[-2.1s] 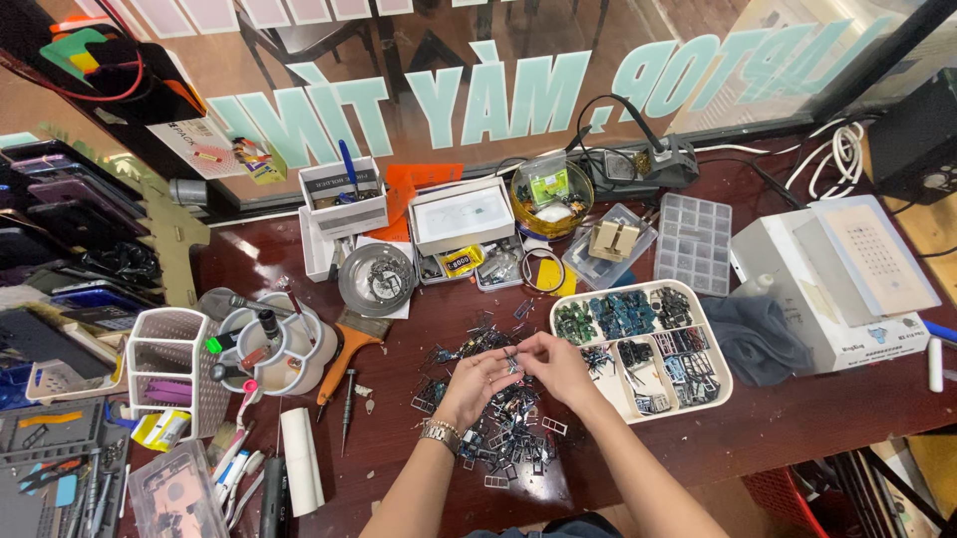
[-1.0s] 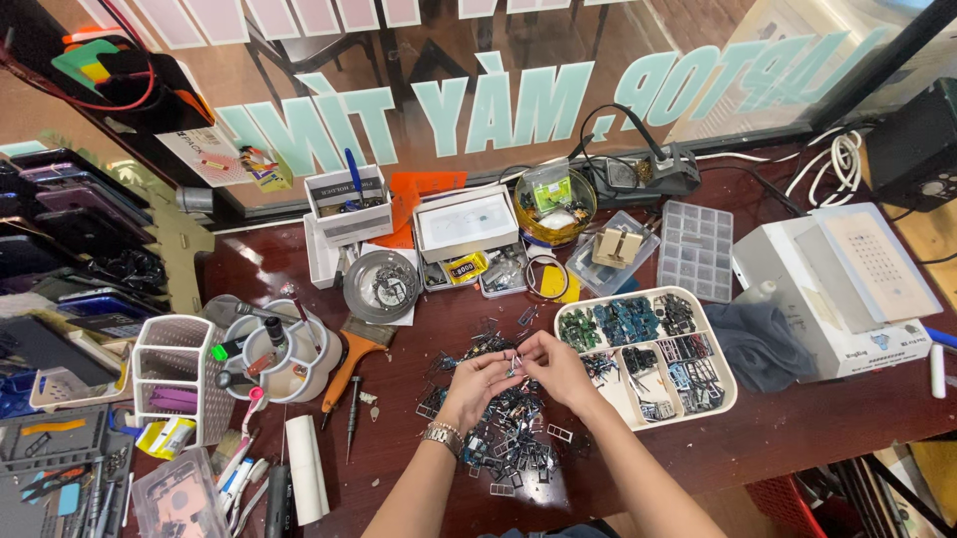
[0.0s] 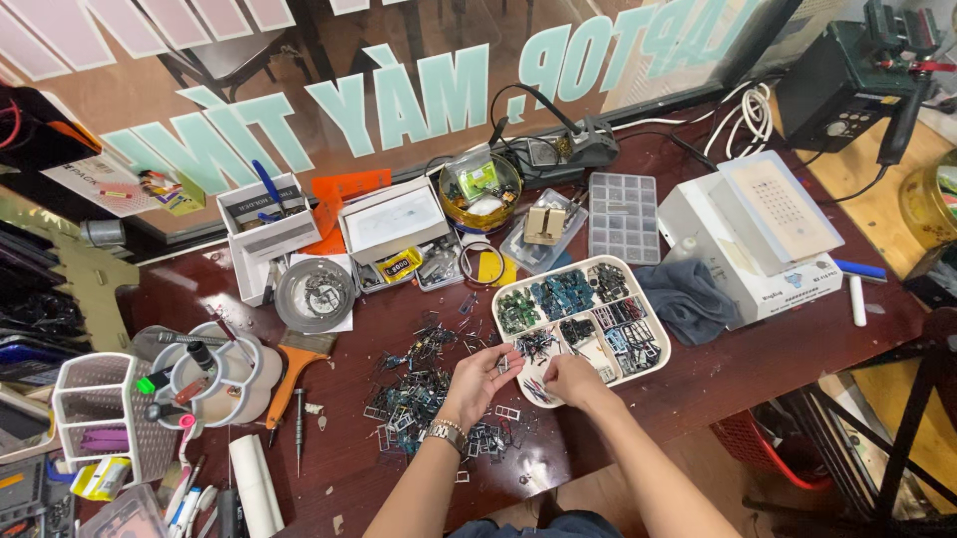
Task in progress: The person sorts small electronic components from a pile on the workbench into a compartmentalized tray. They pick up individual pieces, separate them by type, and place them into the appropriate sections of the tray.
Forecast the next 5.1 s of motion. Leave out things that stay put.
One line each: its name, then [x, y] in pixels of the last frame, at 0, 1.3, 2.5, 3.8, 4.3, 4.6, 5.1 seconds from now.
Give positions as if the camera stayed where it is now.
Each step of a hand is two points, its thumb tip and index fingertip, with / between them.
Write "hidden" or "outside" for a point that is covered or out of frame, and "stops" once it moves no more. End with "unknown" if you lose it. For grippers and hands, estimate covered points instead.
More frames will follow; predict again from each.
small dark SIM tray: [502, 363] [553, 339] hidden hidden hidden hidden hidden
small black SIM tray: hidden hidden hidden [449, 378] [493, 342] [565, 311] [637, 276]
left hand: [495, 349]/[510, 350] [531, 325]/[540, 329] [394, 397]/[389, 392] [429, 370]/[431, 371] [489, 347]/[489, 345] [561, 314]/[559, 314] [623, 298]/[626, 280]
right hand: [550, 387]/[550, 380] [573, 343]/[560, 338] [467, 396]/[462, 373] [457, 378]/[456, 375] [500, 344]/[499, 347] [568, 314]/[571, 306] [648, 277]/[655, 269]

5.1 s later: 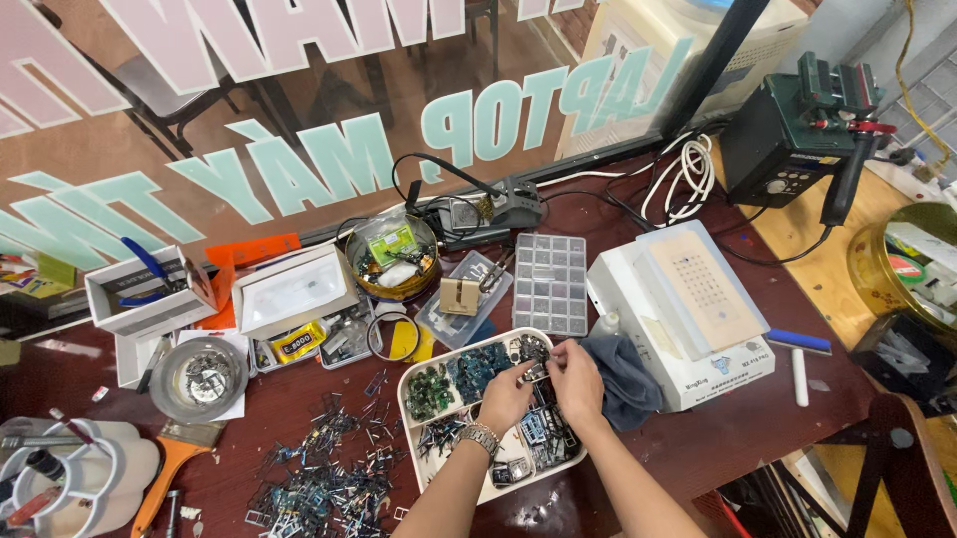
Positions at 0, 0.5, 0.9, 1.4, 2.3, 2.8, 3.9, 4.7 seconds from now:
small black SIM tray: [541, 362] [515, 374] hidden hidden hidden hidden hidden hidden
bunch of teal SIM trays: hidden hidden hidden hidden [301, 486] [323, 478] [466, 384] hidden
left hand: [527, 386]/[533, 362] [512, 390]/[514, 368] [412, 425]/[421, 411] [269, 521]/[264, 508] [285, 500]/[291, 493] [308, 474]/[311, 462] [451, 399]/[453, 385] [374, 432]/[378, 423]
right hand: [551, 364]/[559, 355] [525, 373]/[525, 368] [427, 426]/[427, 420] [327, 496]/[328, 486] [309, 487]/[310, 475] [338, 480]/[341, 468] [480, 379]/[485, 367] [407, 426]/[407, 415]

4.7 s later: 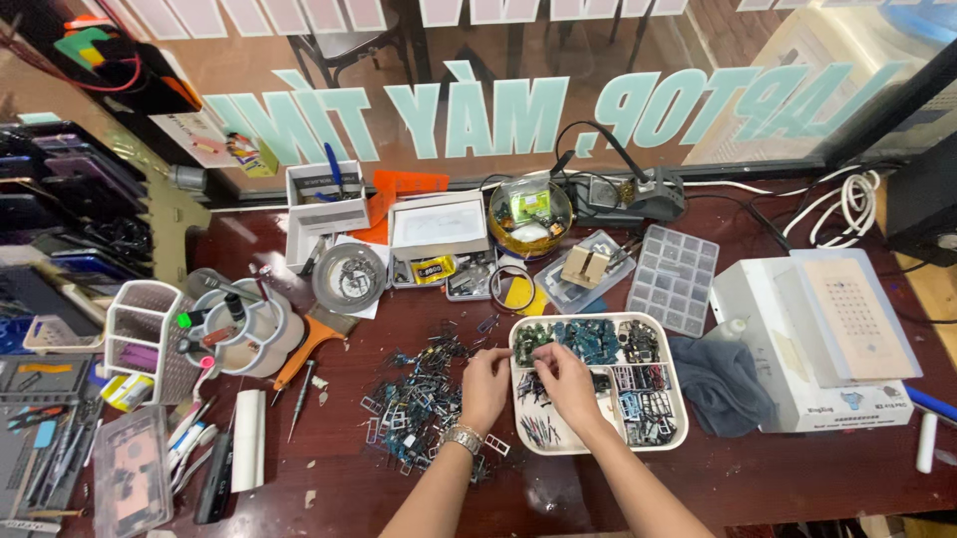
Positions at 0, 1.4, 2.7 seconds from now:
thin dark SIM tray: hidden [439, 387] [537, 377]
left hand: [506, 359]/[508, 354] [434, 385]/[442, 383] [525, 388]/[525, 374]
right hand: [537, 363]/[538, 354] [445, 386]/[453, 386] [546, 385]/[546, 390]

